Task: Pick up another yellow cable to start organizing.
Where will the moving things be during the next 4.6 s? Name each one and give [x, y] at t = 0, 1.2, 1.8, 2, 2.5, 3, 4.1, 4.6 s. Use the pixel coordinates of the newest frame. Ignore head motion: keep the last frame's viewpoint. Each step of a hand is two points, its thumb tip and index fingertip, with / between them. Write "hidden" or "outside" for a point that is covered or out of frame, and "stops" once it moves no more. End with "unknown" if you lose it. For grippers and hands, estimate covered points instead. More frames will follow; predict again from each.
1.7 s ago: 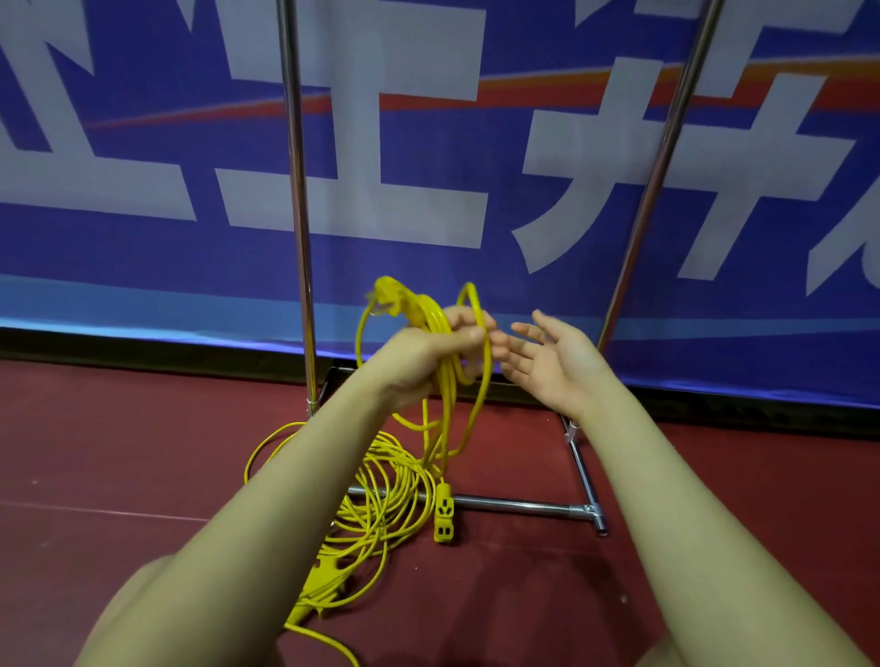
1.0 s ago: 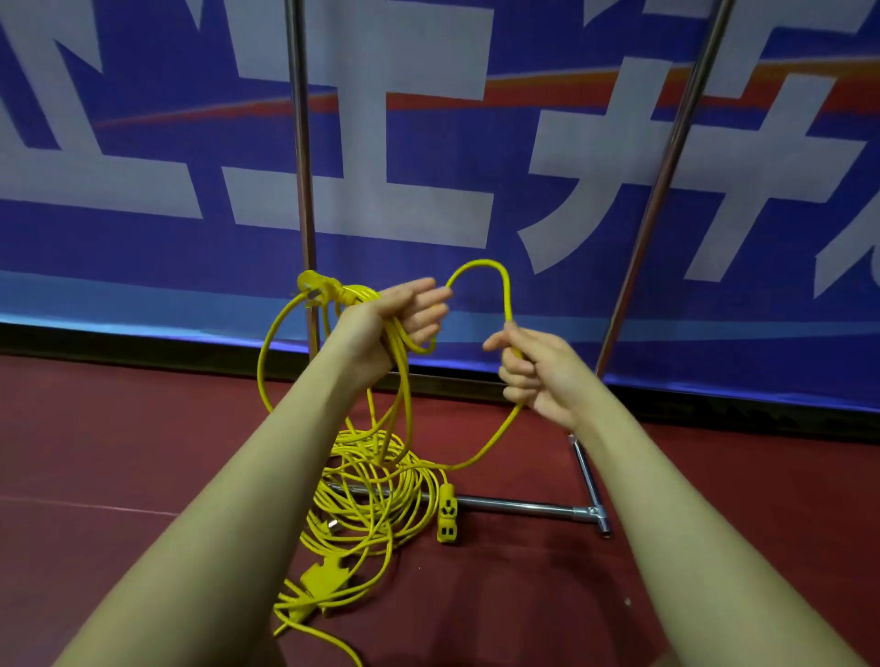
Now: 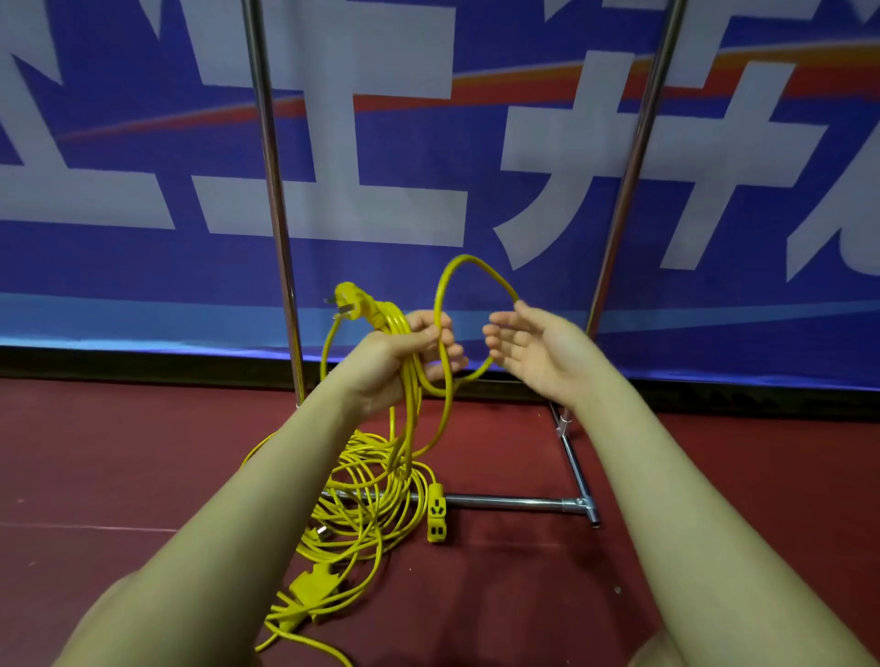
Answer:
yellow extension cable: [411, 378] [392, 361] [404, 363] [411, 365] [411, 370] [407, 371] [380, 379] [417, 401]
left hand: [444, 330]/[452, 325] [363, 270]/[389, 260] [380, 272]/[403, 263] [386, 274]/[408, 263] [401, 279]/[417, 263] [387, 278]/[401, 266] [373, 283]/[394, 293] [461, 389]/[486, 400]
right hand: [510, 305]/[488, 321] [448, 345]/[451, 351] [445, 345]/[442, 353] [436, 344]/[438, 355] [432, 341]/[430, 369] [429, 355]/[435, 363] [500, 361]/[502, 351] [514, 282]/[490, 291]

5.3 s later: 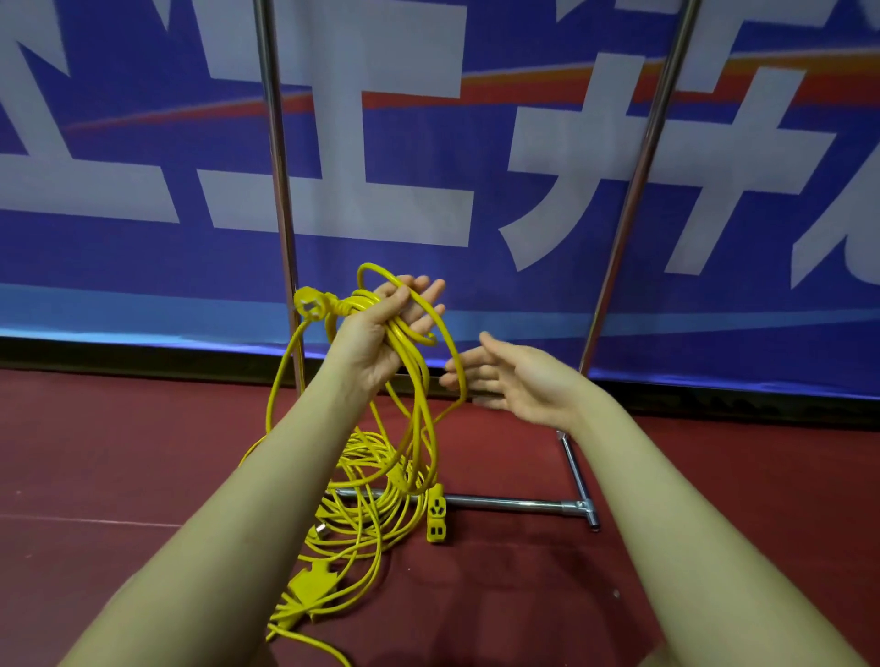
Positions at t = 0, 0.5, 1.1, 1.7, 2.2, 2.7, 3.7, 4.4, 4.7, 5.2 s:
yellow extension cable: [414, 369] [395, 393] [445, 411] [413, 372] [410, 370] [400, 380] [417, 380] [412, 371] [410, 372] [420, 372]
left hand: [411, 288]/[415, 282] [428, 322]/[454, 324] [487, 403]/[508, 398] [412, 300]/[414, 282] [406, 292]/[418, 276] [428, 316]/[455, 337] [416, 291]/[434, 289] [399, 280]/[406, 274] [384, 271]/[396, 268] [398, 276]/[408, 261]
right hand: [475, 339]/[446, 369] [517, 296]/[506, 304] [548, 286]/[538, 286] [442, 370]/[435, 366] [442, 356]/[443, 350] [493, 306]/[476, 314] [437, 375]/[437, 377] [447, 350]/[450, 359] [453, 344]/[446, 354] [433, 364]/[425, 367]

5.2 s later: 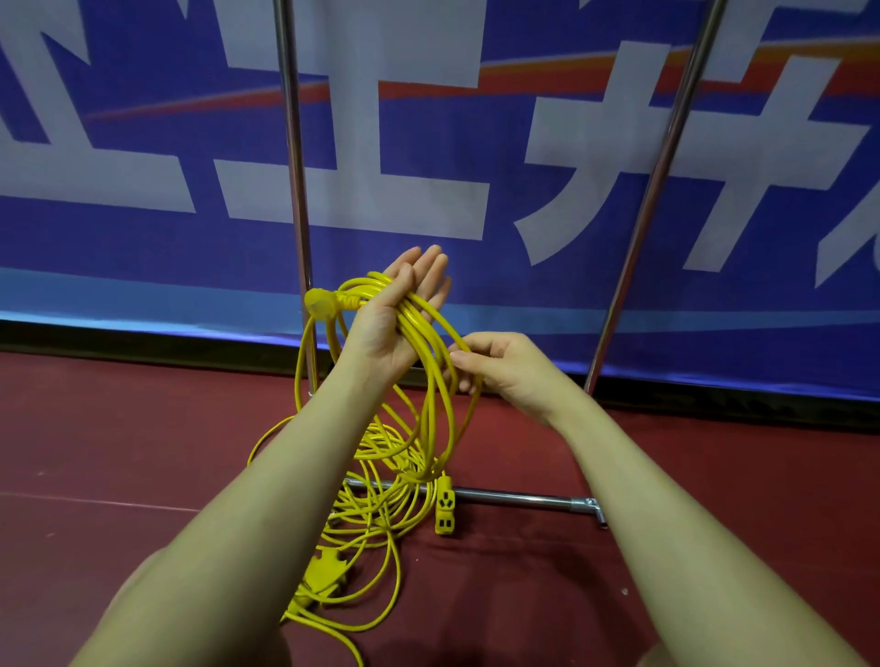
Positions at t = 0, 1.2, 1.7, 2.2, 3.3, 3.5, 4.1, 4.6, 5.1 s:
yellow extension cable: [435, 364] [435, 362] [423, 364] [423, 377] [419, 363] [396, 368] [410, 379] [444, 401] [440, 370]
left hand: [413, 268]/[424, 252] [412, 263]/[422, 244] [404, 267]/[416, 252] [467, 318]/[476, 344] [401, 272]/[409, 258] [403, 274]/[427, 268] [442, 309]/[463, 326] [491, 370]/[514, 374] [453, 298]/[457, 286]
right hand: [447, 357]/[439, 360] [454, 355]/[458, 364] [498, 366]/[519, 394] [542, 303]/[538, 304] [469, 348]/[464, 361] [509, 305]/[499, 321] [541, 313]/[539, 300] [542, 295]/[517, 279] [479, 344]/[470, 350]

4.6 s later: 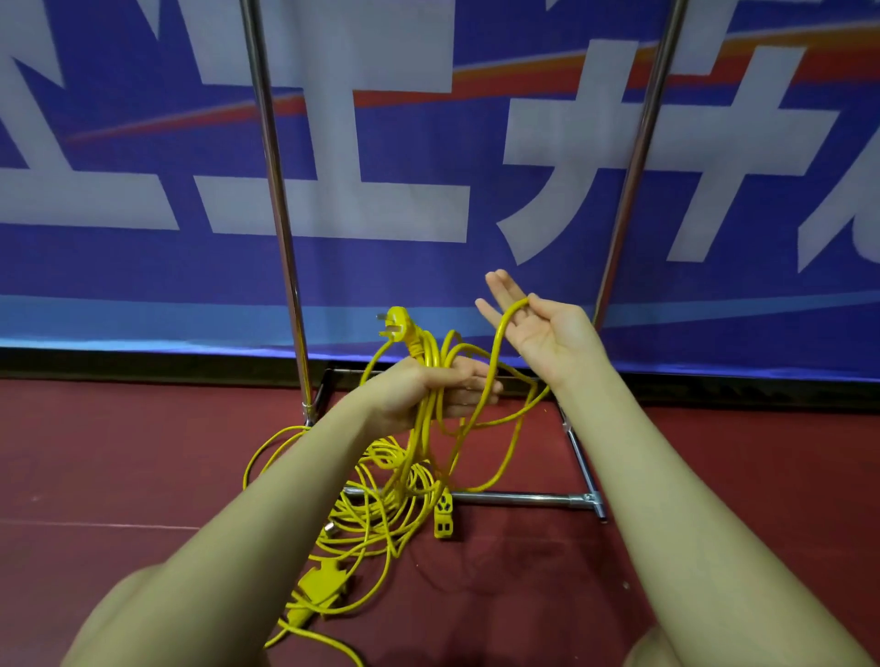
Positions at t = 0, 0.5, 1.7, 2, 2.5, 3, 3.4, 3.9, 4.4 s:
yellow extension cable: [429, 406] [422, 375] [396, 378] [389, 374] [401, 374] [382, 381] [423, 396] [438, 393] [408, 373]
left hand: [474, 372]/[497, 374] [432, 303]/[434, 291] [401, 291]/[419, 287] [378, 282]/[391, 274] [393, 281]/[403, 269] [396, 285]/[410, 301] [468, 372]/[485, 379] [479, 363]/[494, 359] [397, 284]/[403, 273]
right hand: [521, 295]/[496, 280] [461, 347]/[452, 353] [439, 359]/[437, 371] [453, 365]/[446, 376] [458, 369]/[463, 393] [491, 349]/[492, 358] [515, 290]/[498, 302] [538, 277]/[512, 293] [451, 334]/[425, 361]

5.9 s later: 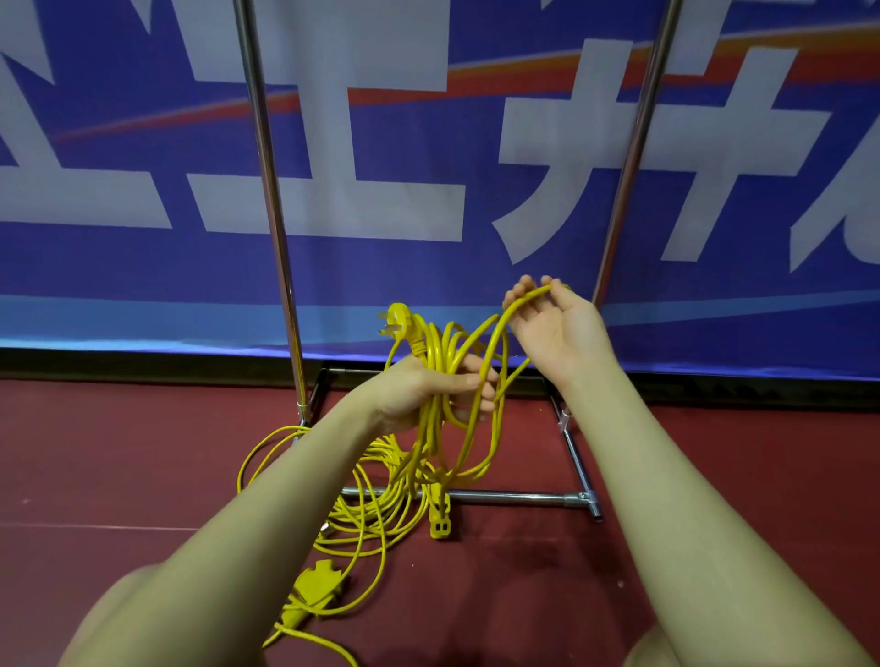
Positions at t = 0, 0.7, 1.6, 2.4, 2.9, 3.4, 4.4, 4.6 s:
yellow extension cable: [436, 406] [396, 374] [405, 397] [397, 376] [397, 372] [398, 374] [397, 373] [386, 382]
left hand: [487, 385]/[501, 380] [388, 282]/[404, 270] [447, 358]/[469, 366] [396, 289]/[406, 285] [389, 278]/[395, 262] [385, 273]/[389, 262] [394, 283]/[407, 279] [414, 302]/[429, 313]
right hand: [544, 281]/[537, 281] [432, 354]/[426, 358] [496, 306]/[493, 297] [415, 365]/[405, 370] [433, 339]/[423, 343] [421, 348]/[419, 369] [465, 352]/[467, 368] [484, 337]/[480, 328]

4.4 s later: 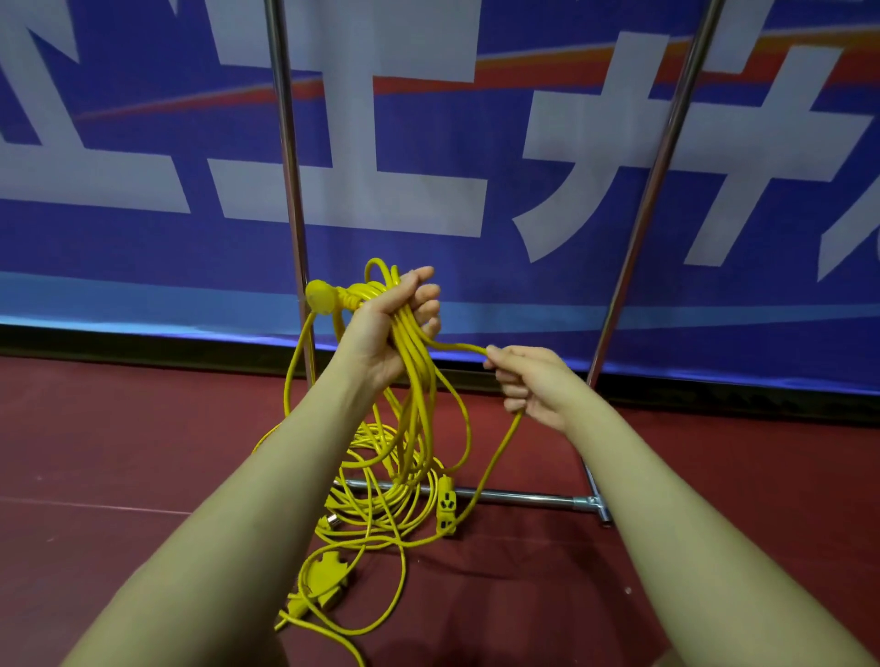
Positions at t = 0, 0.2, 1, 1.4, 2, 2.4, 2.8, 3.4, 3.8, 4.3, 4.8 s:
yellow extension cable: [417, 369] [405, 377] [446, 380] [407, 365] [400, 382] [448, 408] [440, 380] [399, 375] [427, 393] [430, 376] [387, 372]
left hand: [418, 277]/[432, 274] [437, 297]/[453, 309] [480, 327]/[493, 315] [405, 272]/[407, 260] [444, 323]/[462, 332] [497, 391]/[519, 389] [456, 305]/[466, 293] [421, 296]/[439, 292] [475, 363]/[498, 364] [455, 312]/[466, 303] [409, 286]/[435, 284]
right hand: [485, 351]/[487, 367] [506, 336]/[503, 326] [549, 271]/[516, 286] [462, 349]/[445, 380] [542, 286]/[531, 279] [564, 280]/[559, 271] [530, 302]/[512, 311] [499, 295]/[492, 301] [539, 281]/[523, 270] [515, 309]/[505, 313] [480, 304]/[466, 313]

